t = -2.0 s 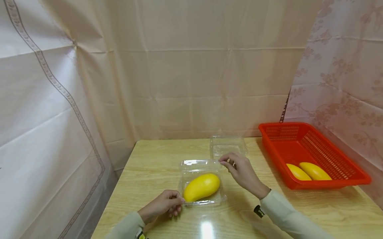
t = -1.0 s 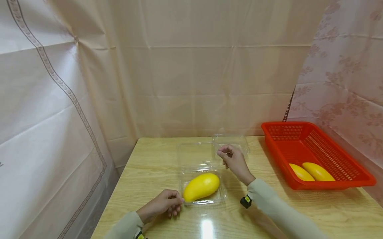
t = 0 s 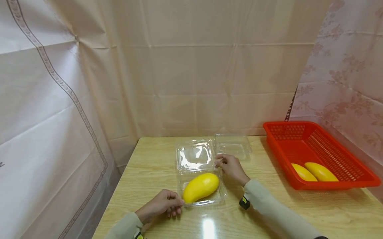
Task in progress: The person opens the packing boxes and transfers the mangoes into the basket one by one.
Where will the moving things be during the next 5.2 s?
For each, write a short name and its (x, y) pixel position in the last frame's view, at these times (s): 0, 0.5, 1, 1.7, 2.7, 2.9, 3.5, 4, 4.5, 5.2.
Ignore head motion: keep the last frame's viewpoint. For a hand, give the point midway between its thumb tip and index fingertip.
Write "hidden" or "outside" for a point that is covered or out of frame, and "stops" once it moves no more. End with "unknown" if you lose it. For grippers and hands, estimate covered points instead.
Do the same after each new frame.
right hand: (216, 161) (216, 163) (217, 165) (219, 164) (204, 180) (204, 183) (204, 185) stops

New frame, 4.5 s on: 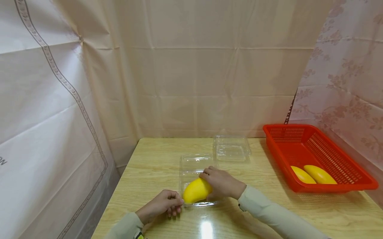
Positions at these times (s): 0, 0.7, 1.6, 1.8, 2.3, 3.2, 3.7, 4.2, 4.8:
yellow mango: (199, 190) (199, 190) (199, 187) (199, 186) (202, 181) (207, 174) (211, 172) (216, 168) (220, 166)
right hand: (204, 188) (203, 189) (205, 187) (205, 185) (207, 182) (212, 174) (216, 171) (221, 169) (225, 167)

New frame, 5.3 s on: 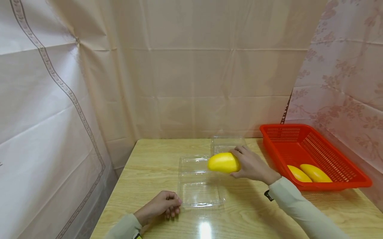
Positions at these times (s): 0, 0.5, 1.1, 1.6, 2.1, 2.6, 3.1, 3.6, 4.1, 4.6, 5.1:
yellow mango: (225, 163) (231, 161) (237, 159) (243, 157) (250, 154) (257, 151) (263, 149) (269, 146) (275, 144) (281, 144) (287, 145)
right hand: (230, 164) (236, 162) (242, 160) (249, 159) (255, 156) (262, 153) (268, 152) (274, 149) (279, 149) (285, 149) (291, 152)

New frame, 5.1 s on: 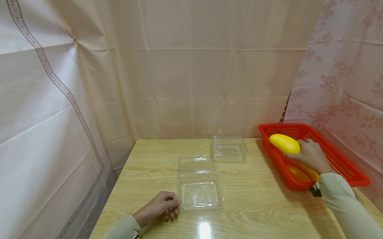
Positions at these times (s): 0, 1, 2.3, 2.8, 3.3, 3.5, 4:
yellow mango: (285, 144) (291, 150) (292, 148) (294, 154) stops
right hand: (290, 152) (296, 158) (299, 156) (297, 154) unknown

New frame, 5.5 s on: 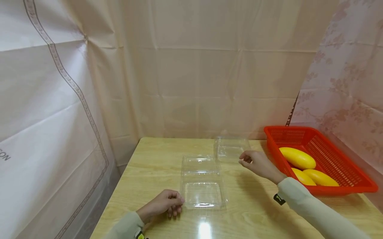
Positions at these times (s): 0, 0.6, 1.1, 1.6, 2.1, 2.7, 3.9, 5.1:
clear plastic clamshell box: (202, 183) (202, 183) (202, 183) (202, 182) (202, 179) (203, 188) (203, 187) (200, 170)
left hand: (183, 203) (184, 203) (184, 203) (184, 203) (184, 203) (184, 203) (183, 198) (181, 181)
right hand: (240, 161) (229, 170) (223, 172) (219, 170) (220, 169) (225, 179) (225, 186) (223, 172)

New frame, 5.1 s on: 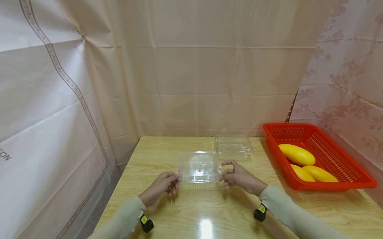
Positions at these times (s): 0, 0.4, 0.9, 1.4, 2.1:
clear plastic clamshell box: (200, 168) (198, 160) (195, 152) (193, 148) (191, 148)
left hand: (181, 179) (180, 170) (178, 162) (176, 154) (176, 151)
right hand: (222, 170) (219, 164) (215, 157) (211, 152) (208, 150)

